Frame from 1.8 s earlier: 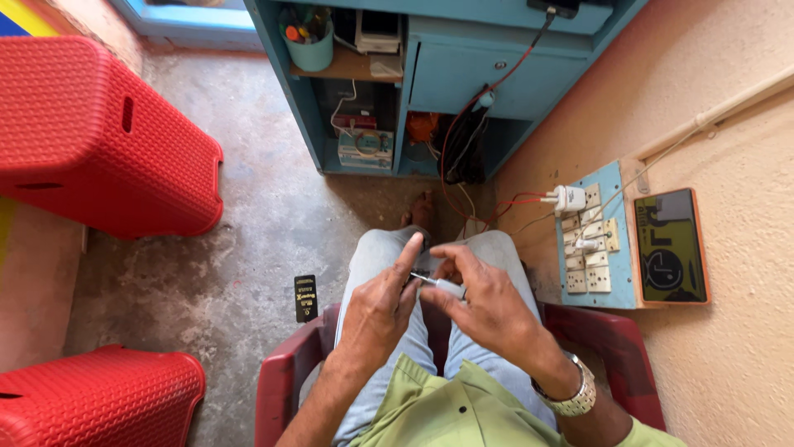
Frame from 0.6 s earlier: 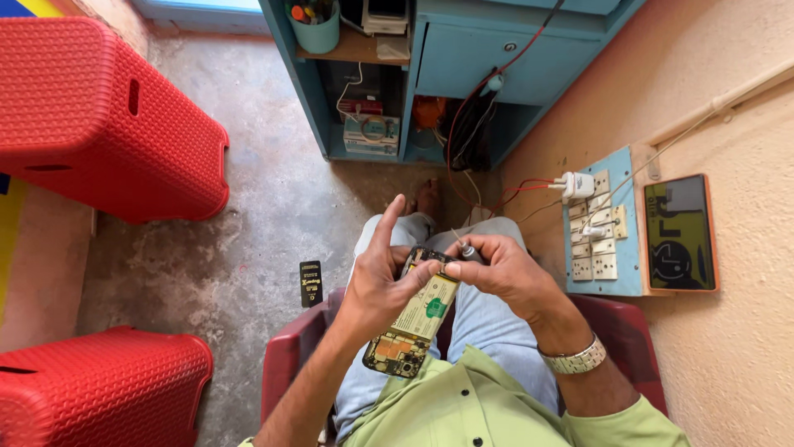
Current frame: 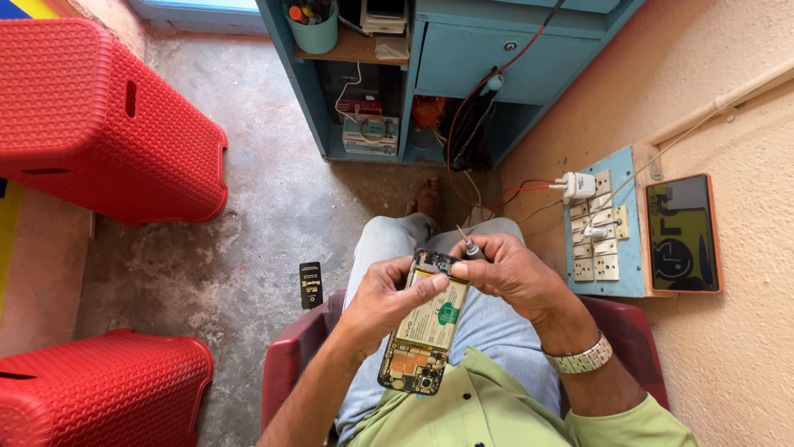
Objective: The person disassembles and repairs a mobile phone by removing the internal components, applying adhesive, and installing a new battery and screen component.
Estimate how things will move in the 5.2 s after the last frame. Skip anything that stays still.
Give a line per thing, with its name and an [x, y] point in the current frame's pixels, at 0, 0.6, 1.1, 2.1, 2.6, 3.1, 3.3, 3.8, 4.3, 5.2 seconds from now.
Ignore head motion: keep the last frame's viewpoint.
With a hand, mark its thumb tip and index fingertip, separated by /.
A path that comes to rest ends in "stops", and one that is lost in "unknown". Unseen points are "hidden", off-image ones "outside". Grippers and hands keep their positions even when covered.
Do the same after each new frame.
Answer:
opened smartphone with exposed battery: [424, 322] [414, 307] [394, 289] [389, 282] [412, 298] [415, 313] [415, 314] [411, 318] stops
small silver precision screwdriver: [471, 248] [469, 220] outside outside [446, 259] [451, 278] [453, 278] [455, 279] [460, 274] [461, 273]
left hand: [441, 281]/[447, 278] [418, 251]/[421, 265] [386, 249]/[397, 254] [376, 238]/[377, 229] [402, 256]/[412, 241] [412, 270]/[421, 260] [410, 270]/[421, 262] [413, 272]/[421, 265] stops
right hand: [459, 270]/[453, 265] [450, 235]/[441, 231] outside outside [431, 265]/[427, 245] [436, 285]/[433, 264] [438, 287]/[434, 264] [440, 292]/[436, 266] [449, 285]/[454, 263] [449, 284]/[452, 262]

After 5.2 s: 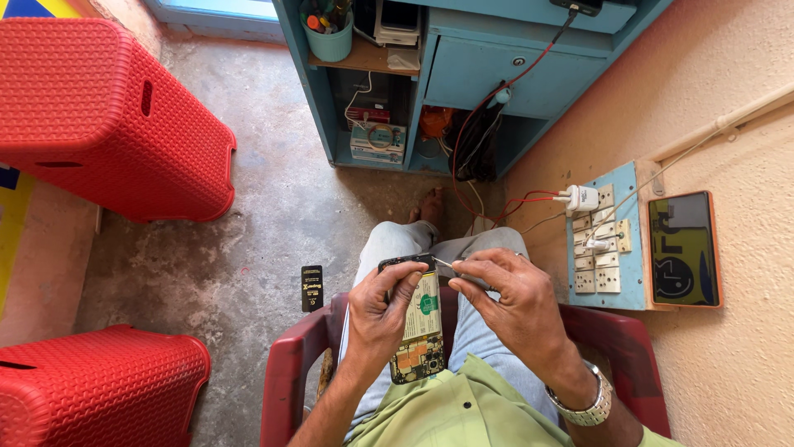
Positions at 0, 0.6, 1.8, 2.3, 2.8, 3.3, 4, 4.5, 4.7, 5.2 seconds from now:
opened smartphone with exposed battery: [416, 320] [417, 316] [407, 283] [409, 277] [415, 271] [417, 266] [423, 269] stops
left hand: [419, 277]/[422, 265] [420, 283]/[427, 267] [416, 292]/[424, 269] [418, 287]/[426, 266] [420, 281]/[432, 260] [425, 275]/[436, 254] [431, 282]/[442, 261] stops
right hand: [455, 285]/[459, 264] [455, 285]/[460, 264] [451, 276]/[459, 263] [454, 270]/[460, 260] [457, 265]/[458, 253] [459, 262]/[464, 248] [467, 265]/[470, 256] stops

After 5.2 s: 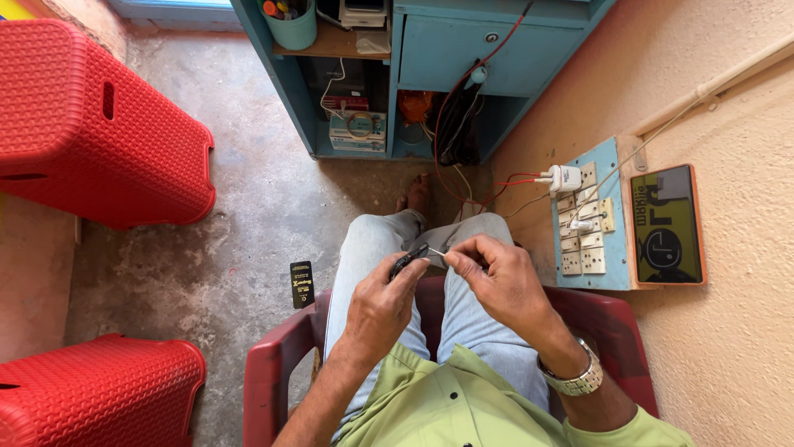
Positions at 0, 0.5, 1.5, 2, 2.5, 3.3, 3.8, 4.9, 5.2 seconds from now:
opened smartphone with exposed battery: [406, 266] [405, 264] [422, 314] [423, 315] [421, 318] [420, 315] [421, 318] [418, 283] [419, 278]
small silver precision screwdriver: [454, 260] [459, 262] [464, 272] [469, 272] [468, 275] [453, 277] [438, 285] stops
left hand: [413, 278]/[424, 258] [413, 278]/[423, 258] [412, 262]/[426, 258] [420, 268]/[432, 265] [426, 273]/[437, 269] [417, 269]/[386, 225] [416, 272]/[384, 224] stops
right hand: [448, 260]/[456, 249] [448, 261]/[460, 251] [452, 280]/[458, 261] [456, 281]/[462, 262] [458, 284]/[462, 267] [439, 283]/[448, 267] [429, 290]/[430, 273] [426, 288]/[438, 277] [428, 295]/[440, 277]

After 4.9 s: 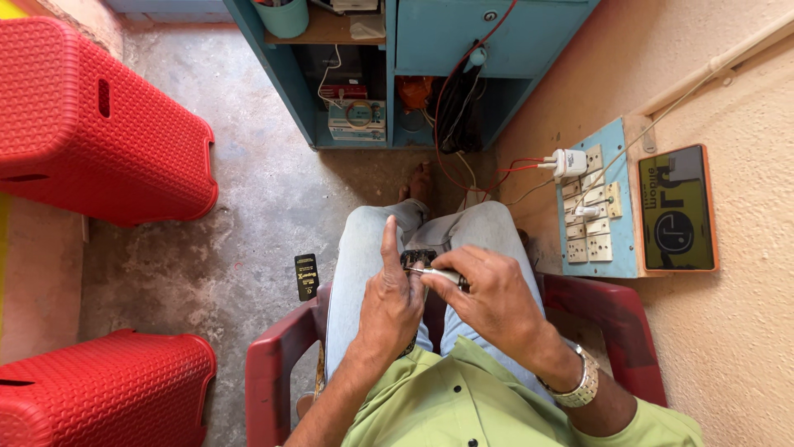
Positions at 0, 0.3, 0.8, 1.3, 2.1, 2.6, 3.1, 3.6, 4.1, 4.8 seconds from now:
opened smartphone with exposed battery: [419, 276] [421, 271] [422, 268] [416, 266] [415, 265] [416, 263] [414, 262] stops
right hand: [427, 281]/[439, 269] [429, 288]/[441, 269] [426, 286]/[437, 265] [424, 281]/[432, 265] [426, 284]/[430, 264] [427, 280]/[434, 253] [426, 283]/[433, 254] [424, 278]/[435, 253] [425, 272]/[432, 248] [420, 282]/[432, 245]

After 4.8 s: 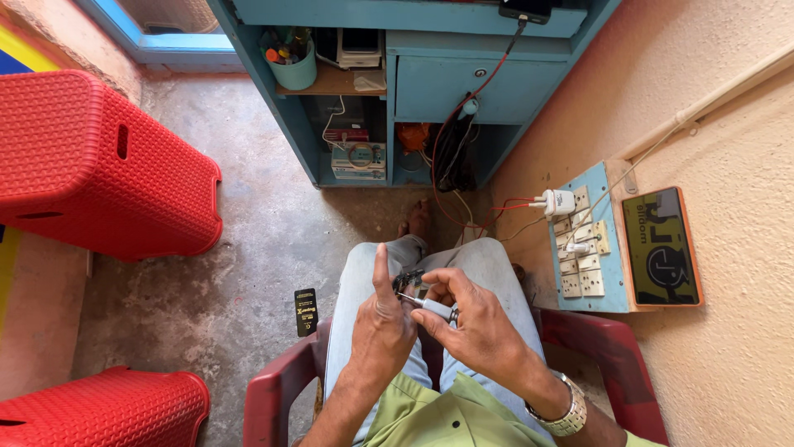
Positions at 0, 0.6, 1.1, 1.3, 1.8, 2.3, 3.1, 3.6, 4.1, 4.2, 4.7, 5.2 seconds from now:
opened smartphone with exposed battery: [413, 291] [414, 293] [414, 296] [414, 296] [410, 355] [401, 307] [360, 268] [363, 271] [372, 275] [372, 275] [375, 278] [379, 279]
small silver precision screwdriver: [431, 305] [435, 305] [435, 306] [434, 305] [450, 289] [470, 284] [457, 305] [452, 309] [442, 309] stops
left hand: [409, 300]/[373, 248] [408, 305]/[384, 252] [409, 303]/[370, 248] [410, 301]/[371, 246] [431, 313]/[398, 249] [312, 337]/[363, 265] [385, 284]/[378, 236] [391, 289]/[382, 239] [397, 292]/[389, 248] stops
right hand: [417, 316]/[430, 280] [421, 312]/[439, 287] [420, 313]/[437, 284] [420, 311]/[436, 282] [442, 301]/[440, 295] [462, 296]/[454, 295] [453, 316]/[457, 291] [445, 318]/[446, 297] [436, 318]/[438, 304] [434, 324]/[433, 309] stops

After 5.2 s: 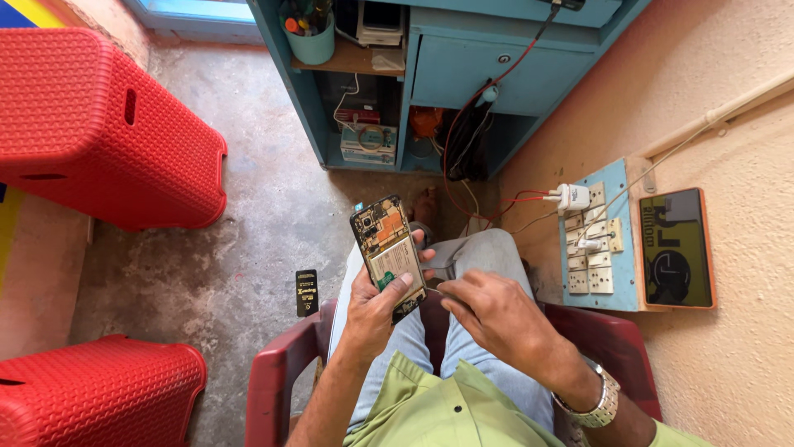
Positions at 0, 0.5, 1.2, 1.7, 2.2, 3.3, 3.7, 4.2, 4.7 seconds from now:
opened smartphone with exposed battery: [390, 260] [383, 252] stops
left hand: [410, 276]/[406, 233] [404, 268]/[402, 225] stops

